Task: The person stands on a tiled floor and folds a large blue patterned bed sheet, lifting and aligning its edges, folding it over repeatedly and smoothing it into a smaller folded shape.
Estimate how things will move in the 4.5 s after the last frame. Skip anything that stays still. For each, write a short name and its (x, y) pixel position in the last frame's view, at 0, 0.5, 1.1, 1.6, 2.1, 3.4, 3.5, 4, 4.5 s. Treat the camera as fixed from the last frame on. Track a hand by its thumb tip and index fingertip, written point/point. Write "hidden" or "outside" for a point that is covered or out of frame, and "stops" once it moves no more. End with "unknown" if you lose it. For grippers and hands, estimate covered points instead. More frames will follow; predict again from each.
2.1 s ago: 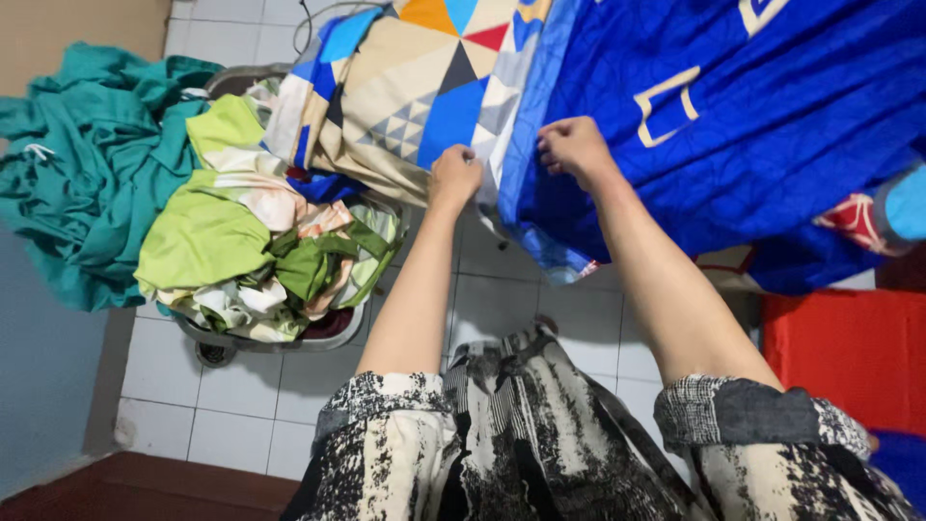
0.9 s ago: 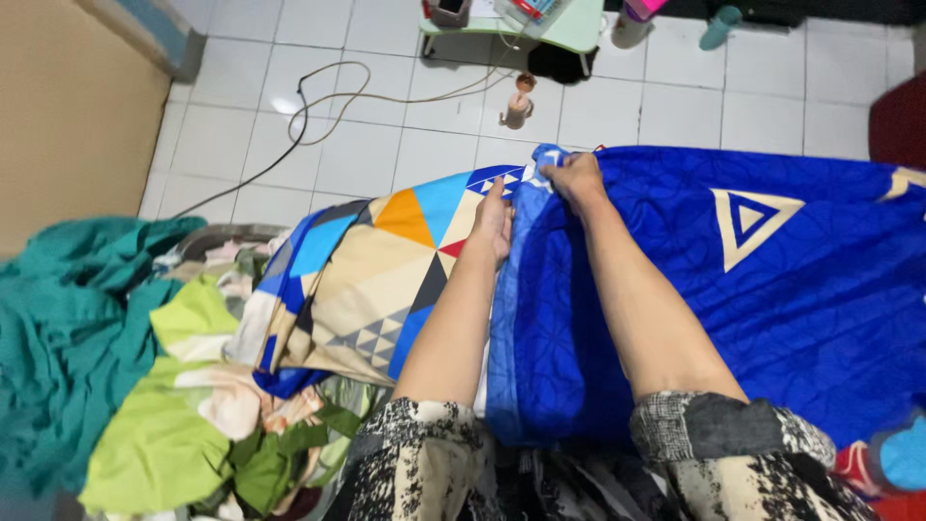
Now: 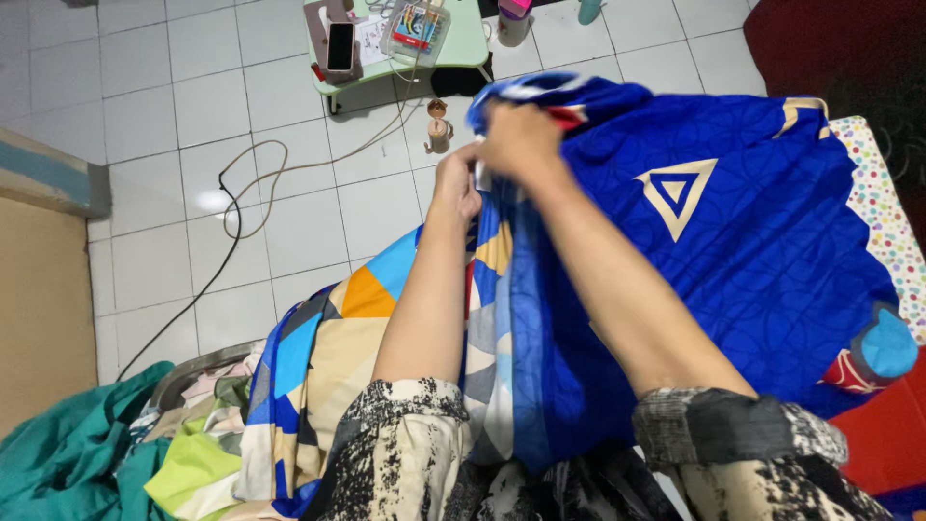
blue patterned bed sheet: (593, 282) (595, 286) (593, 278) (582, 288) (594, 277) (597, 266) (601, 268) (586, 295) (559, 310)
left hand: (477, 144)/(485, 142) (472, 144)/(479, 145) (496, 154)/(494, 130) (499, 163)/(505, 154) (549, 167)/(550, 133) (392, 146)/(400, 138) (395, 155)/(401, 148) (446, 209)/(449, 216) (425, 301)/(433, 304)
right hand: (499, 137)/(506, 115) (609, 107)/(608, 107) (547, 142)/(534, 157) (539, 136)/(536, 135) (558, 148)/(551, 142) (456, 272)/(455, 252) (458, 273)/(472, 261) (451, 182)/(446, 161) (442, 217)/(450, 213)

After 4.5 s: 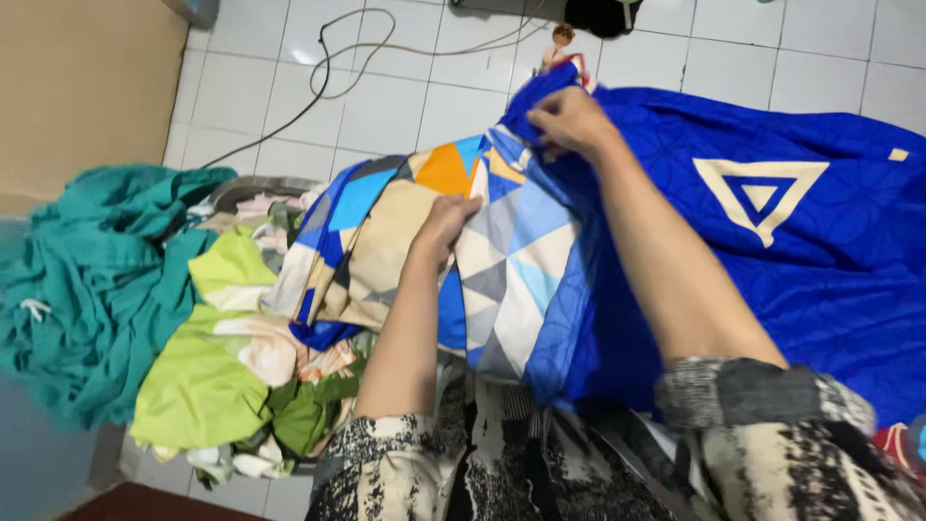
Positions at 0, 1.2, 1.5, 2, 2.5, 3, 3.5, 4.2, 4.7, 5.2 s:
blue patterned bed sheet: (608, 246) (620, 255) (620, 258) (603, 255) (611, 255) (609, 271) (605, 245) (567, 261) (567, 271) (572, 295)
left hand: (481, 195)/(487, 202) (458, 275)/(461, 275) (449, 290)/(459, 290) (460, 289)/(465, 299) (480, 284)/(473, 274) (440, 262)/(446, 256) (447, 291)/(452, 279) (420, 373)/(411, 357) (437, 388)/(436, 369) (428, 386)/(446, 349)
right hand: (528, 113)/(536, 115) (542, 269)/(545, 263) (475, 312)/(495, 291) (457, 320)/(464, 293) (474, 255)/(484, 269) (476, 173)/(475, 190) (489, 351)/(493, 330) (448, 376)/(434, 334) (447, 376)/(443, 334) (435, 361)/(442, 323)

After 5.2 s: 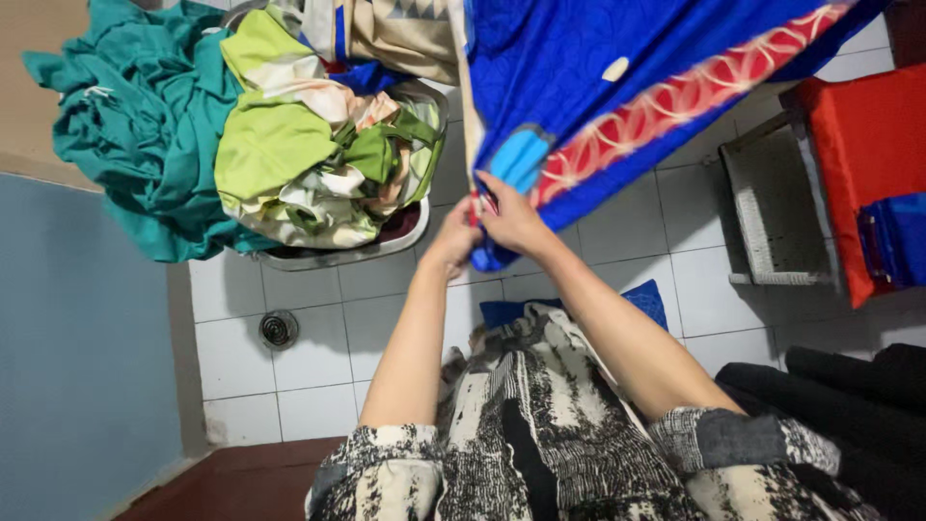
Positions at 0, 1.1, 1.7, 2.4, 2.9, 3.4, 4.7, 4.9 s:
blue patterned bed sheet: (608, 80) outside outside outside outside outside (529, 14) (512, 26)
left hand: (483, 230)/(489, 191) (500, 73)/(479, 67) (516, 77)/(500, 72) (514, 6)/outside (461, 25)/(461, 22) (392, 82)/(373, 71) (323, 200)/(295, 199) (342, 197)/(330, 194)
right hand: (484, 201)/(479, 162) (515, 5)/outside (472, 7)/(504, 27) outside outside (412, 42)/(380, 25) (361, 49)/(341, 26) (351, 128)/(312, 107)

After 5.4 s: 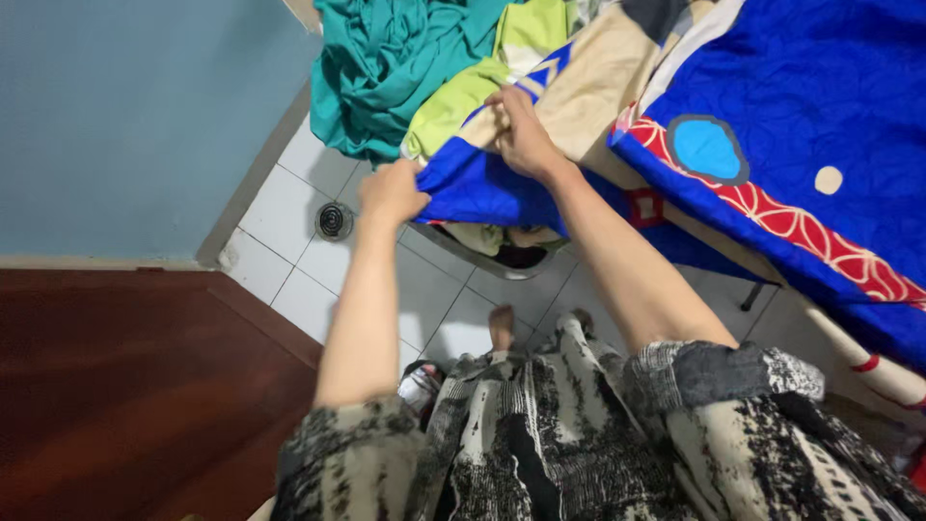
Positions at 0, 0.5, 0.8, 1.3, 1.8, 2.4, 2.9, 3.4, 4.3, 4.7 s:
blue patterned bed sheet: (709, 130) (782, 177) (859, 202) (857, 188) (817, 173) (809, 147) (808, 157) (756, 164) (738, 145) (779, 147)
left hand: (428, 195)/(424, 171) (613, 179)/(605, 173) (658, 186)/(629, 178) (669, 96)/(670, 94) (629, 144)/(586, 108) outside outside outside outside outside
right hand: (505, 133)/(494, 100) (639, 229)/(671, 196) (683, 198)/(690, 183) (757, 207)/(778, 168) (676, 218)/(686, 187) outside outside outside outside outside

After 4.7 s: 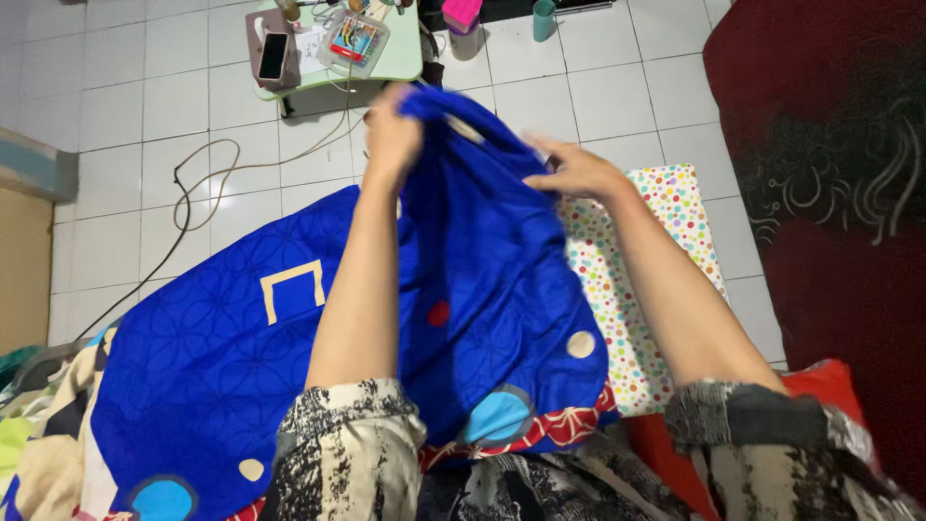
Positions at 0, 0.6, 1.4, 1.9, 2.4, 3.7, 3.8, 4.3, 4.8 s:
blue patterned bed sheet: (391, 318) (350, 324) (331, 315) (340, 303) (361, 334) (452, 397) (446, 392) (409, 367) (432, 368)
left hand: (412, 117)/(416, 105) (473, 191)/(448, 161) (514, 267)/(511, 250) (579, 369)/(570, 345) (594, 385)/(588, 383) (705, 435)/(683, 413) (701, 434)/(689, 406) (668, 428)/(668, 427) (655, 417)/(672, 422)
right hand: (534, 177)/(534, 147) (509, 146)/(513, 143) (540, 253)/(542, 245) (607, 307)/(596, 302) (612, 365)/(595, 357) (743, 385)/(732, 381) (755, 393)/(737, 389) (703, 391)/(725, 400) (763, 421)/(774, 425)

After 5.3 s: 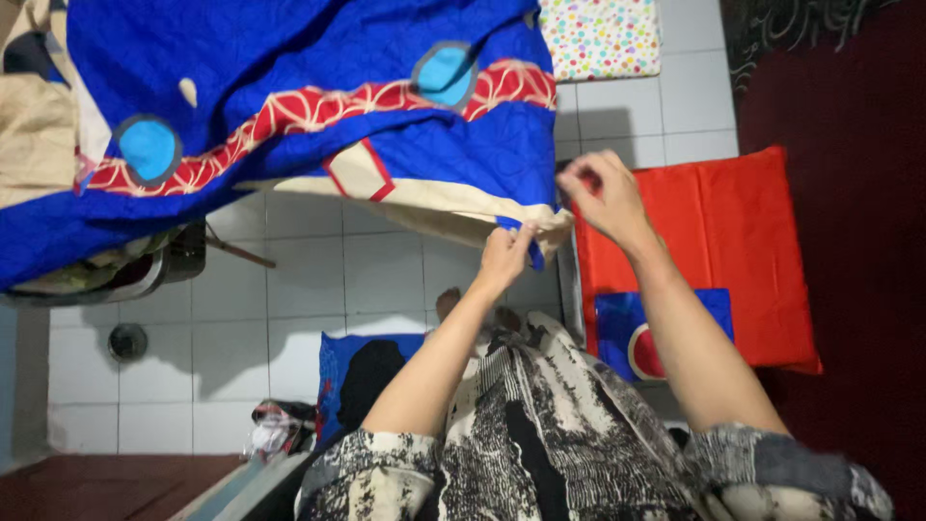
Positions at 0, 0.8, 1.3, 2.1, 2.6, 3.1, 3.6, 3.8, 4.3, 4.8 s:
blue patterned bed sheet: (289, 94) (276, 109) (293, 102) (302, 107) (290, 89) (287, 43) (281, 29) (289, 26) (290, 35) (314, 33)
left hand: (532, 220)/(521, 247) (451, 204)/(479, 195) (444, 208)/(449, 197) (388, 233)/(382, 210) (300, 196)/(297, 191) (202, 133)/(191, 129) (217, 115)/(192, 104) (188, 130)/(197, 131) (205, 36)/(154, 21) outside
right hand: (560, 187)/(567, 180) (522, 195)/(525, 194) (516, 212)/(520, 194) (344, 202)/(348, 188) (288, 159)/(295, 155) (209, 94)/(189, 87) (174, 65)/(151, 55) (191, 34)/(167, 32) outside outside

